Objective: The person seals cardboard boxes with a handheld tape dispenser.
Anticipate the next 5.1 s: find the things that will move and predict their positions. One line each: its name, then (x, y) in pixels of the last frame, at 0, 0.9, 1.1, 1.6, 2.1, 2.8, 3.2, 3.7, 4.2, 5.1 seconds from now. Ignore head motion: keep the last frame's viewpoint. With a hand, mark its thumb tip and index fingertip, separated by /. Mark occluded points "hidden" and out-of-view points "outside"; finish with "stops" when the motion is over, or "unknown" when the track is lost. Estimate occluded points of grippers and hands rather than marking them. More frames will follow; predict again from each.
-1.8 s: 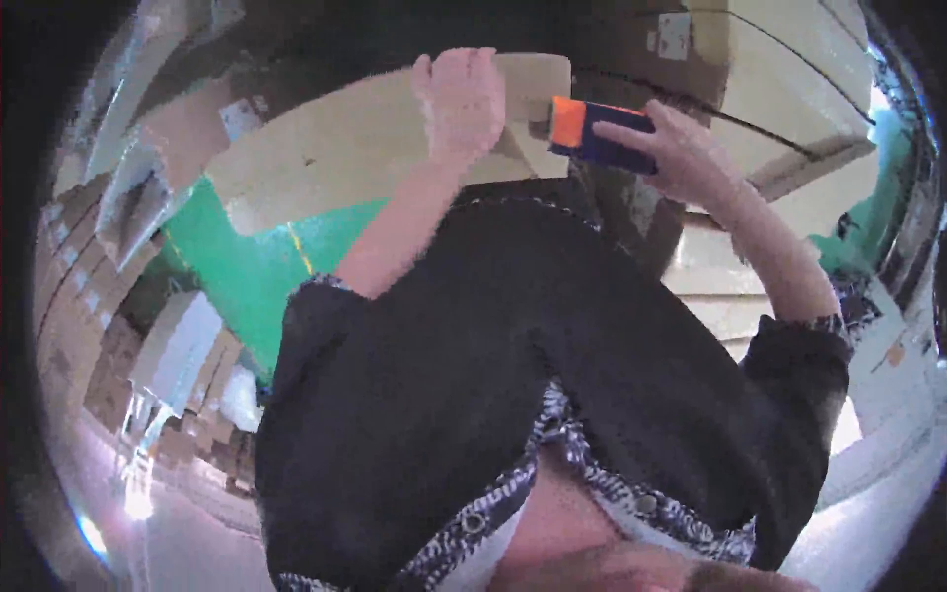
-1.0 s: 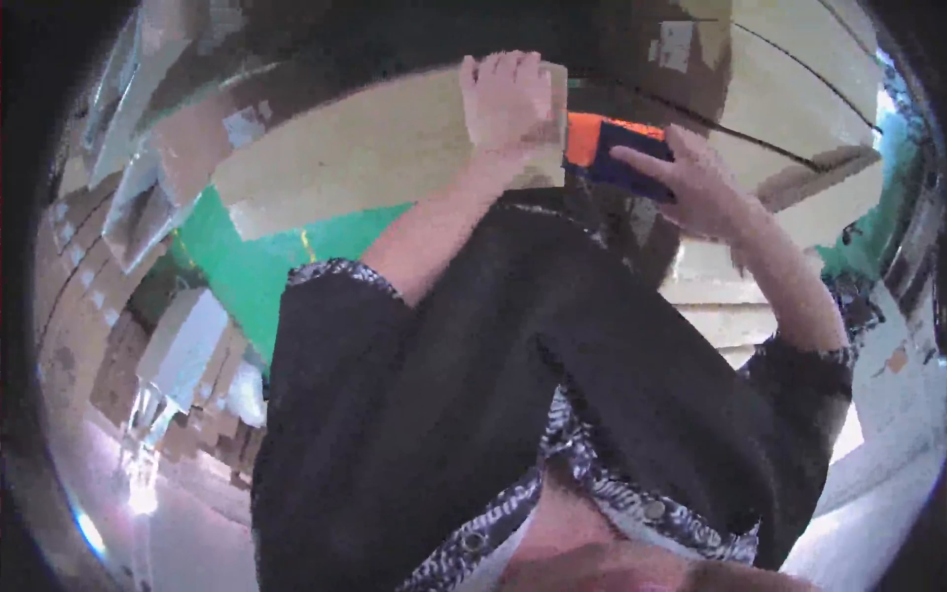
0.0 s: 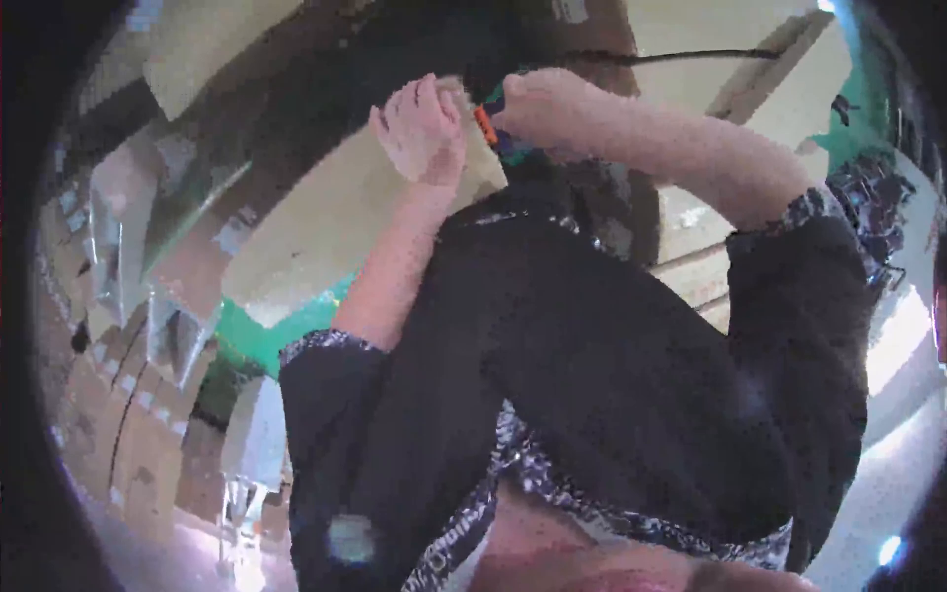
orange and blue tape dispenser: (494, 126) (509, 94) (532, 88) (575, 131) (639, 216) (524, 168) (527, 165) (512, 184) (489, 174) (536, 247)
long plain cardboard box: (348, 204) (341, 213) (346, 203) (329, 220) (332, 216) (383, 215) stops
left hand: (439, 96)/(431, 80) (421, 102)/(414, 81) (314, 181)/(305, 168) (450, 132)/(438, 107) (496, 159)/(490, 109) (471, 109)/(489, 116) (478, 93)/(489, 97) (445, 56)/(448, 62) (454, 80)/(458, 82) (425, 84)/(425, 100)
right hand: (543, 137)/(515, 129) (510, 78)/(514, 64) (544, 76)/(544, 58) (595, 136)/(595, 111) (657, 240)/(668, 207) (535, 217)/(538, 163) (534, 213)/(538, 160) (517, 240)/(526, 174) (491, 230)/(502, 167) (525, 293)/(545, 255)

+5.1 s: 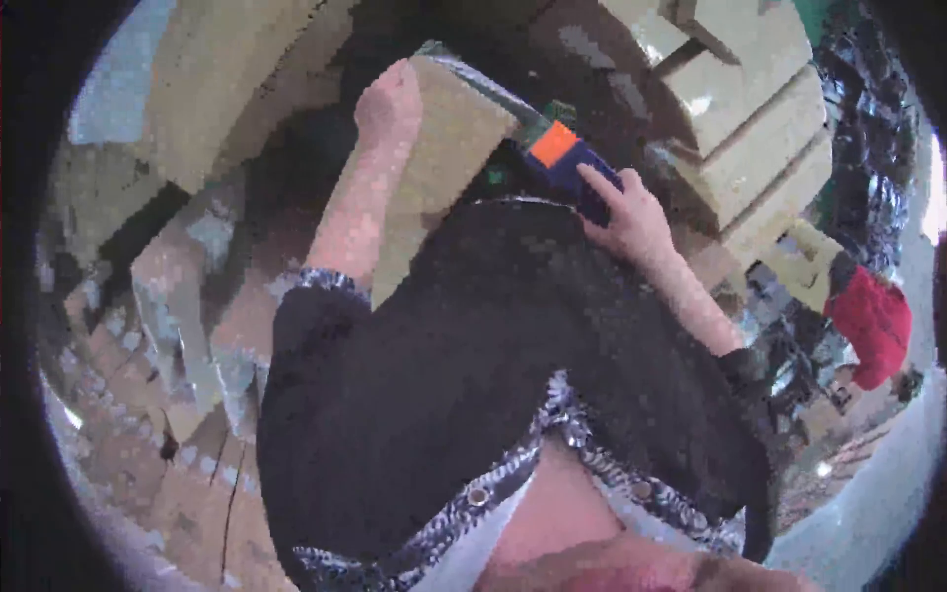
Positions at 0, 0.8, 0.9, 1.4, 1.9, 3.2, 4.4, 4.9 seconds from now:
orange and blue tape dispenser: (571, 164) (534, 134) (532, 153) (611, 150) (614, 139) (622, 127) (622, 140) (600, 82)
long plain cardboard box: (417, 192) (417, 192) (417, 192) (413, 193) (418, 181) (425, 171) (435, 166) (390, 178)
left hand: (405, 62)/(413, 80) (409, 66)/(411, 69) (409, 64)/(405, 61) (506, 118)/(503, 117) (503, 78)/(505, 49) (498, 73)/(454, 74) (514, 140)/(517, 114) (500, 124)/(498, 120)
right hand: (581, 216)/(582, 166) (546, 153)/(540, 139) (536, 156)/(532, 140) (612, 156)/(618, 138) (615, 144)/(621, 127) (625, 134)/(631, 118) (626, 150)/(630, 131) (610, 99)/(603, 69)

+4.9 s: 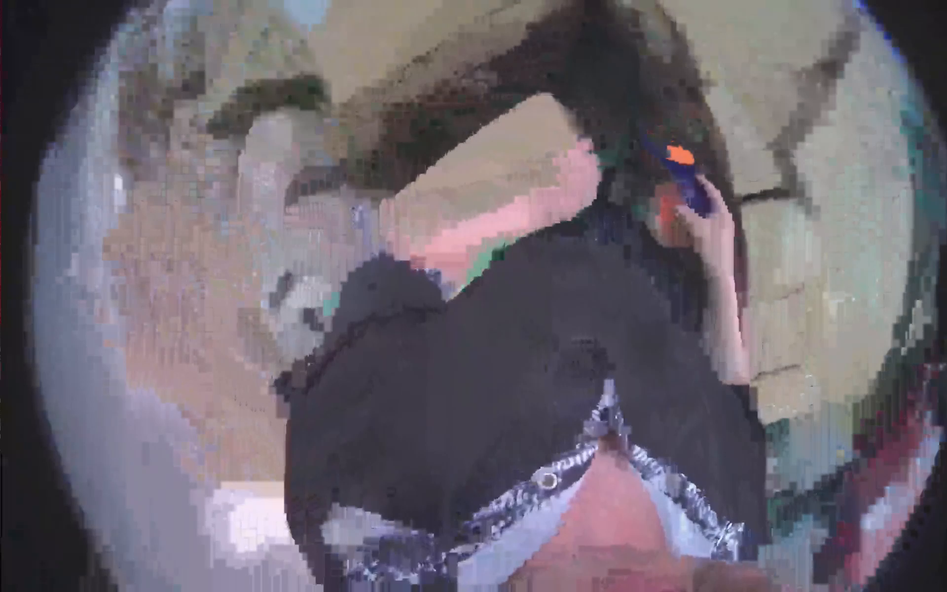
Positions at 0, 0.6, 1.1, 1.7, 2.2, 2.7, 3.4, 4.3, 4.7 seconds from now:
orange and blue tape dispenser: (682, 188) (569, 120) (564, 134) (605, 81) (561, 123) (474, 185) (390, 247) (359, 243) (353, 257)
long plain cardboard box: (481, 181) (484, 198) (459, 197) (504, 172) (510, 183) (519, 177) (507, 179) stops
left hand: (586, 183)/(585, 180) (364, 264)/(379, 272) (357, 262)/(373, 263) (394, 248)/(408, 248) (403, 239)/(422, 242) (384, 210)/(388, 202) (379, 219)/(383, 226) (410, 194)/(406, 204) (409, 193)/(409, 204)
right hand: (680, 206)/(693, 178) (582, 136)/(571, 102) (576, 127)/(589, 120) (609, 68)/(637, 50) (574, 127)/(573, 92) (479, 208)/(490, 166) (413, 269)/(386, 238) (356, 274)/(359, 240) (348, 283)/(354, 250)

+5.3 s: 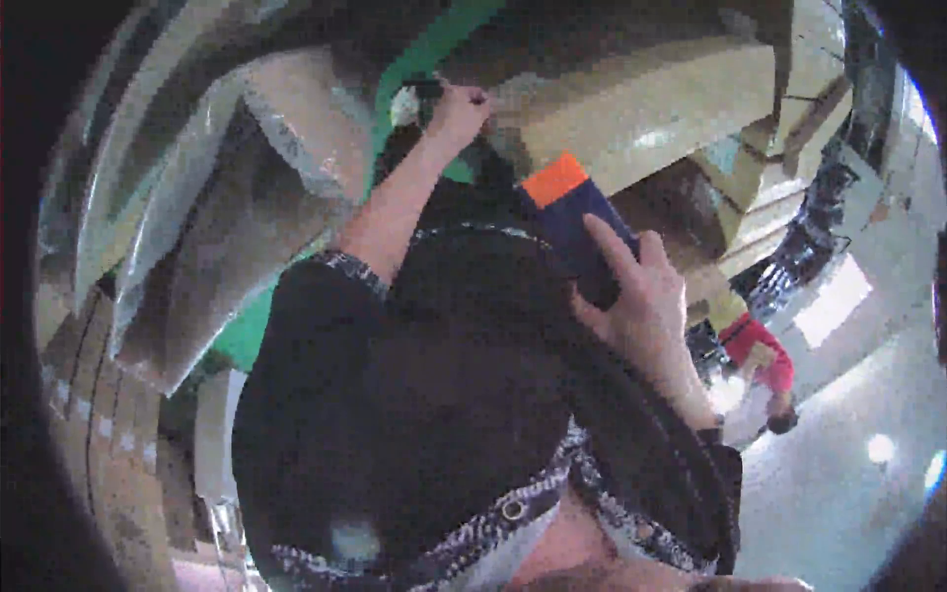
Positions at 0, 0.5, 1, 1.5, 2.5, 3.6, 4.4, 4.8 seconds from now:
orange and blue tape dispenser: (580, 225) (591, 229) (590, 220) (592, 233) (577, 223) (592, 297) (603, 255) (639, 240)
left hand: (500, 101)/(499, 116) (495, 93)/(491, 108) (478, 84)/(479, 99) (492, 101)/(489, 115) (504, 91)/(499, 97) (537, 115)/(516, 108) stops
right hand: (572, 283)/(592, 217) (588, 285)/(607, 222) (597, 278)/(607, 212) (589, 287)/(600, 227) (571, 270)/(586, 218) (567, 321)/(591, 293) (564, 253)/(564, 227) (617, 235)/(621, 213)

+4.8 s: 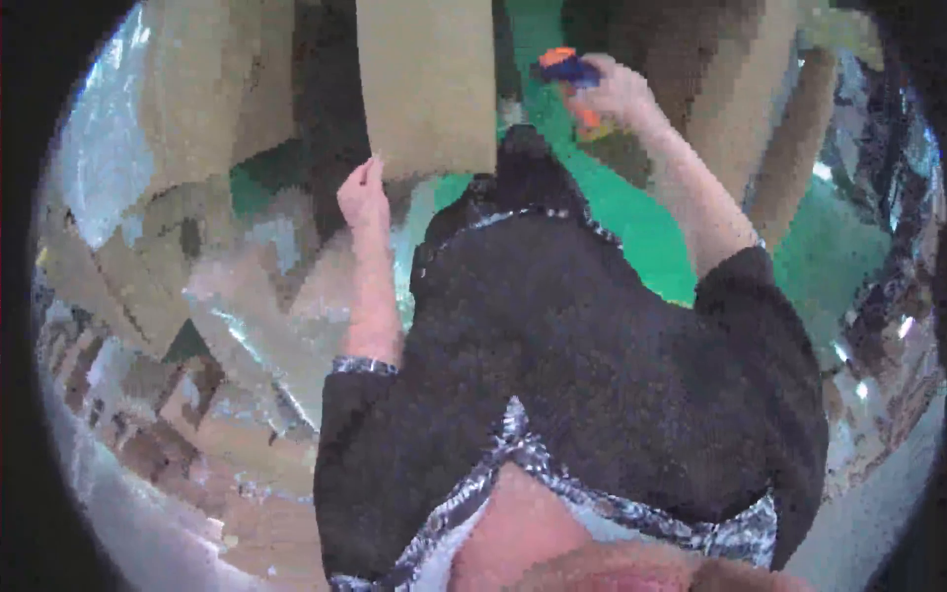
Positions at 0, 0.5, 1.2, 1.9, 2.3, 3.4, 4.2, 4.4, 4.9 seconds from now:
orange and blue tape dispenser: (577, 86) outside (405, 24) (405, 24) (405, 24) (405, 24) hidden hidden hidden
long plain cardboard box: (429, 74) (429, 74) (432, 34) (464, 59) (452, 50) (423, 69) (428, 87) (429, 93) (433, 103)
left hand: (373, 159)/(377, 160) (370, 160)/(375, 158) (396, 167)/(361, 144) (431, 162)/(441, 118) (425, 175)/(401, 134) (384, 178)/(389, 183) (416, 191)/(416, 185) (455, 192)/(464, 187) (486, 197)/(495, 200)
right hand: (579, 101)/(574, 75) outside (435, 156)/(407, 128) (472, 166)/(449, 124) (448, 181)/(444, 125) (423, 172)/(413, 127) (434, 140)/(408, 114) stops

